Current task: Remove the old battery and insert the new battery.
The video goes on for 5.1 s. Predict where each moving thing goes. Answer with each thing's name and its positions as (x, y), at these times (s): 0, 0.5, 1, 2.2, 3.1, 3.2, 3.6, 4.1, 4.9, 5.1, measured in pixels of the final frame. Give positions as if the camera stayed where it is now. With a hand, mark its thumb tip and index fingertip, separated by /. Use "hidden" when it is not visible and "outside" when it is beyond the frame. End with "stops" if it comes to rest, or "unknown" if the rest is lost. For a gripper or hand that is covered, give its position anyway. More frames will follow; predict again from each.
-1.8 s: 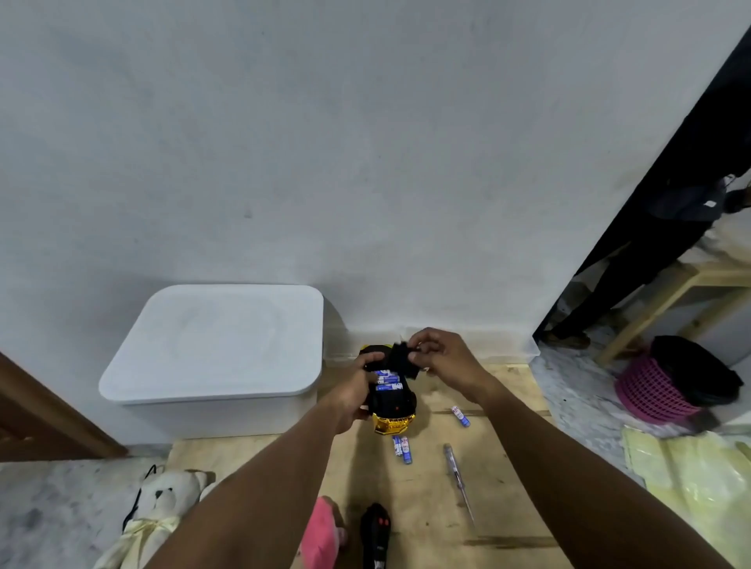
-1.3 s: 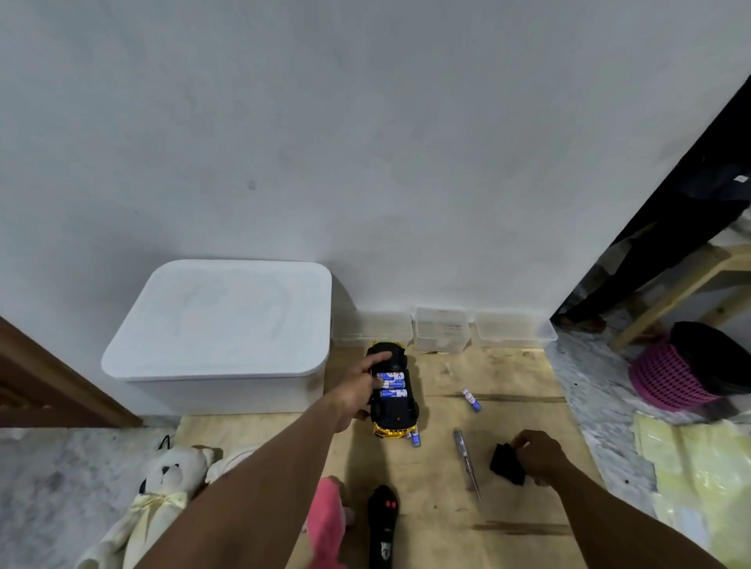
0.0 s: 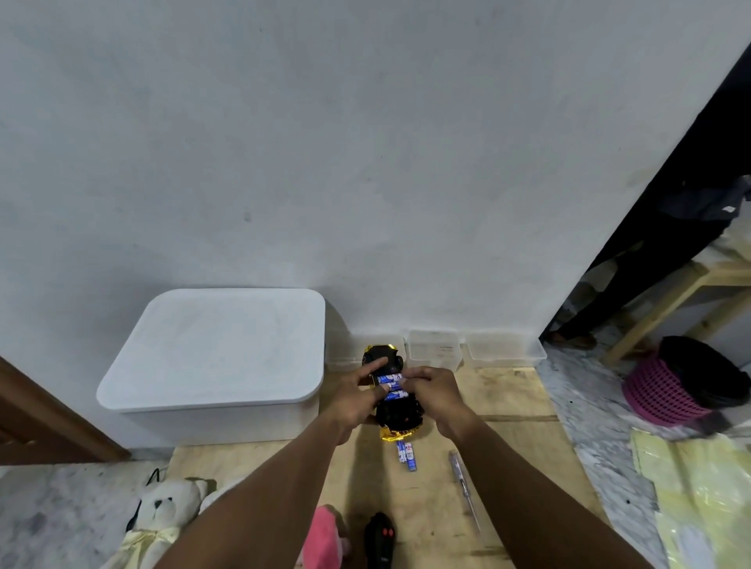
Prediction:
yellow and black toy car: (393, 395) (397, 392) (399, 391) (400, 393) (395, 388) (395, 388) (400, 385) (394, 375) (390, 368) (389, 369)
blue and white battery: (390, 379) (393, 372) (396, 367) hidden (402, 363) (405, 364) (452, 385) hidden hidden hidden
blue and white battery: (393, 387) (393, 387) (393, 387) (393, 387) (393, 387) (393, 387) (393, 387) (402, 377) (406, 370) (407, 369)
left hand: (393, 386)/(389, 356) (388, 380)/(383, 349) (382, 373)/(385, 345) (381, 367)/(383, 345) (372, 373)/(376, 345) (372, 374)/(375, 347) (375, 371)/(377, 342) (379, 364)/(377, 336) stops
right hand: (403, 383)/(401, 372) (406, 376)/(404, 369) (406, 381)/(402, 373) (391, 382)/(403, 362) (407, 365)/(395, 370) (418, 360)/(403, 366) (444, 342)/(450, 369) (408, 370)/(407, 367) (399, 360)/(408, 360) (399, 361)/(407, 367)

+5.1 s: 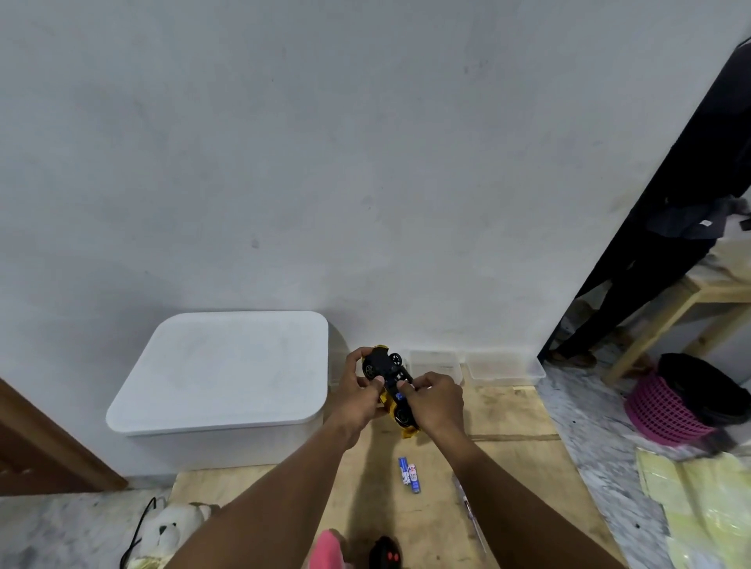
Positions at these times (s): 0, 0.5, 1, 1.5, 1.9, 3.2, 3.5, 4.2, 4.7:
yellow and black toy car: (392, 388) (395, 389) (400, 392) (400, 412) (383, 457) hidden hidden hidden hidden
blue and white battery: hidden hidden (451, 406) (449, 421) (457, 437) hidden hidden hidden hidden
blue and white battery: (411, 387) (415, 382) (446, 389) hidden hidden hidden hidden hidden hidden
blue and white battery: (400, 397) (400, 397) (446, 409) hidden hidden hidden hidden hidden hidden
clear plastic lidded container: (505, 368) (505, 368) (505, 368) (505, 368) (505, 368) (505, 368) (505, 368) (506, 366) (516, 359)
left hand: (380, 381)/(377, 352) (380, 380)/(377, 352) (381, 382)/(377, 353) (378, 397)/(386, 365) (362, 436)/(374, 403) (485, 381)/(488, 372) (499, 380)/(497, 364) (498, 379)/(493, 362) (502, 367)/(500, 353)
right hand: (401, 380)/(409, 387) (400, 378)/(417, 381) (442, 376)/(435, 372) (431, 373)/(430, 394) (427, 380)/(432, 404) (531, 390)/(538, 373) (524, 381)/(530, 359) (526, 380)/(515, 358) (525, 374)/(533, 344)

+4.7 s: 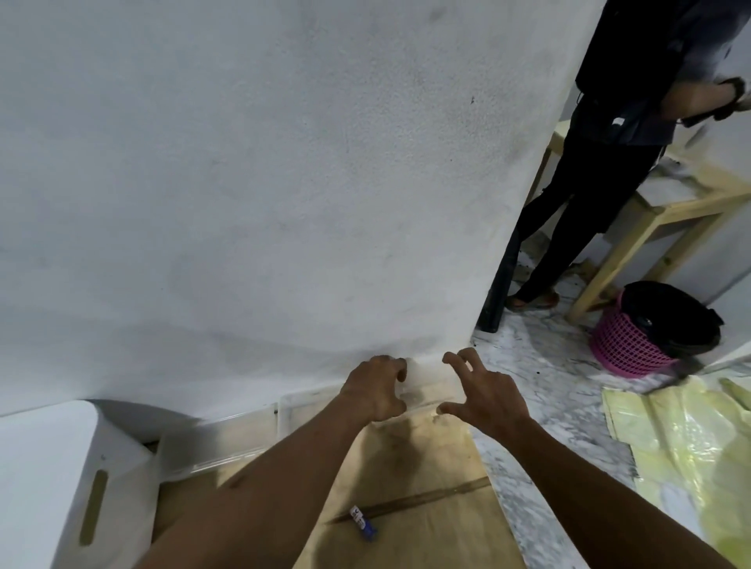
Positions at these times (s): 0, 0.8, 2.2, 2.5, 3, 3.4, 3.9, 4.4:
blue and white battery: (363, 522) (363, 522) (363, 522) (363, 522) (360, 517) (347, 531) (328, 549) outside
clear plastic lidded container: (425, 385) (402, 395) (415, 399) (401, 419) stops
left hand: (404, 403)/(403, 379) (393, 378)/(399, 369) (393, 427)/(396, 398) (365, 432)/(368, 409) (226, 564)/(223, 521) outside/(208, 557) outside/(203, 549) (177, 567)/(186, 520)
right hand: (437, 406)/(448, 358) (394, 397)/(403, 405) (447, 418)/(439, 402) (433, 428)/(427, 410) (344, 532)/(346, 510) (350, 532)/(341, 510) outside outside

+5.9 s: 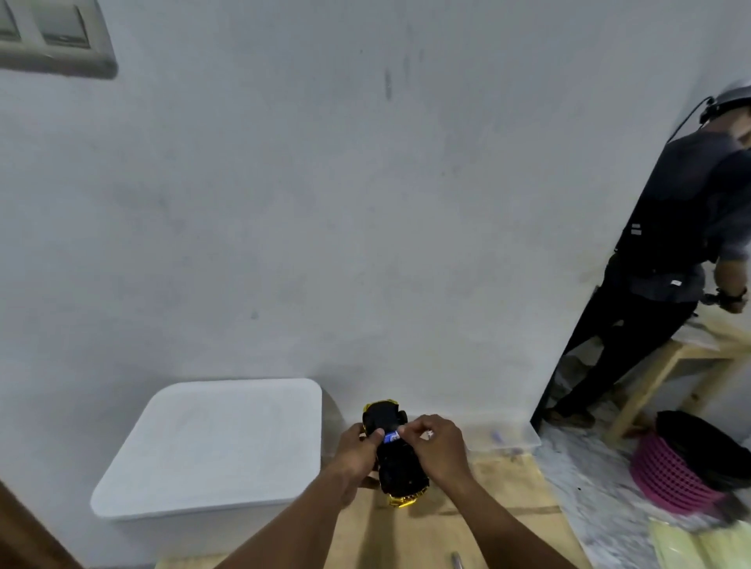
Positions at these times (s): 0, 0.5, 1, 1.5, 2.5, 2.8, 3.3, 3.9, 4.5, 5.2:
yellow and black toy car: (394, 453) (395, 453) (396, 447) (394, 442) (396, 446) (395, 447) (384, 436) (385, 430) (383, 431) (390, 444)
blue and white battery: (392, 436) (391, 436) (389, 431) (379, 420) stops
blue and white battery: hidden hidden hidden (408, 399) (399, 423) (392, 425) (381, 427) stops
blue and white battery: hidden hidden hidden hidden hidden hidden hidden (389, 421) (383, 431) (389, 445)
left hand: (381, 431)/(382, 429) (382, 428)/(384, 425) (383, 441)/(368, 404) (376, 429)/(390, 405) (383, 423)/(394, 418) (386, 425)/(391, 418) (370, 425)/(379, 408) (370, 420)/(376, 403) (366, 424)/(375, 401) (372, 440)/(379, 405)
right hand: (399, 430)/(403, 435) (401, 427)/(406, 427) (403, 417)/(413, 421) (404, 411)/(407, 398) (381, 432)/(386, 420) (383, 438)/(383, 425) (412, 407)/(392, 385) (388, 409)/(403, 399) (392, 424)/(396, 414) (399, 438)/(400, 436)

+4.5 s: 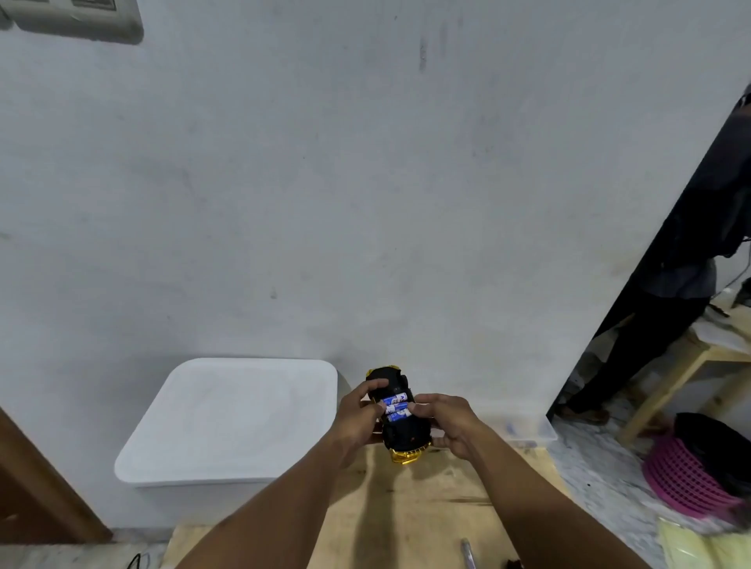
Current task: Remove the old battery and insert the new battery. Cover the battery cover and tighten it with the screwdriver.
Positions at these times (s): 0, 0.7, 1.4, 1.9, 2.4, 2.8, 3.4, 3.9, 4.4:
yellow and black toy car: (399, 415) (405, 429) (451, 489) (444, 492) (429, 465) (408, 448) (393, 443) (388, 445) (389, 449)
black battery cover: hidden outside outside outside (437, 446) (410, 435) (398, 437) (390, 436) (391, 444)
blue and white battery: (399, 415) (405, 430) (454, 493) (454, 493) hidden hidden hidden hidden hidden
left hand: (382, 408)/(391, 385) (387, 424)/(395, 390) (430, 479)/(441, 444) (425, 484)/(435, 447) (407, 452)/(423, 418) (386, 415)/(401, 403) (390, 419)/(396, 398) (401, 429)/(395, 402) (392, 433)/(396, 407)
right hand: (408, 410)/(412, 400) (414, 423)/(415, 422) outside/(524, 565) outside/(528, 564) (444, 443)/(439, 435) (419, 425)/(408, 420) (397, 417)/(397, 412) (394, 416)/(396, 414) (395, 421)/(396, 419)

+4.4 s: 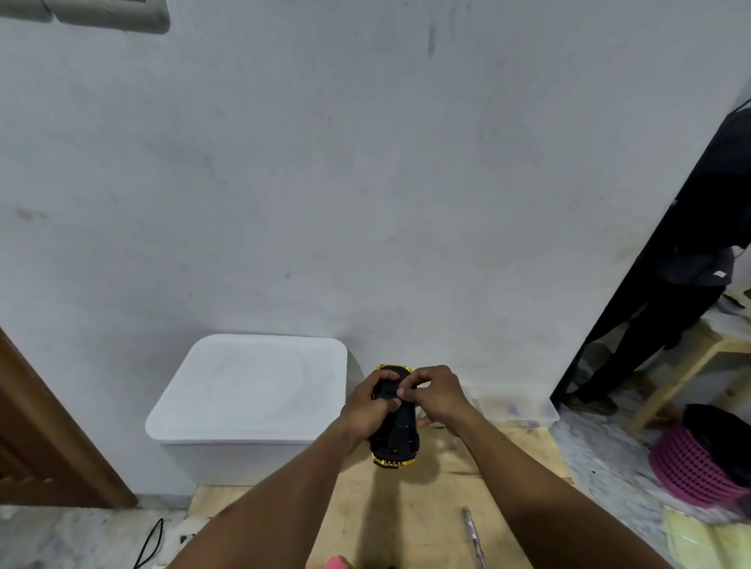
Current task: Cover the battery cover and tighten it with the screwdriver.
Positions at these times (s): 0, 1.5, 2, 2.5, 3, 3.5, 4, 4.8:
yellow and black toy car: (394, 418) (394, 415) (397, 411) (396, 407) (395, 406) (392, 408) (392, 406) (393, 400)
black battery cover: (395, 407) (393, 406) (393, 403) (394, 400) (393, 399) (391, 399) (391, 395) (389, 392)
left hand: (398, 403)/(402, 380) (390, 388)/(399, 375) (379, 390)/(397, 376) (393, 381)/(396, 368) (394, 382)/(393, 369) (389, 385)/(395, 373) (389, 382)/(394, 373) (391, 387)/(390, 368)
right hand: (400, 393)/(402, 391) (400, 387)/(401, 388) (400, 388)/(401, 386) (401, 383)/(398, 380) (397, 381)/(399, 378) (401, 382)/(401, 382) (400, 373)/(402, 372) (400, 384)/(398, 383)

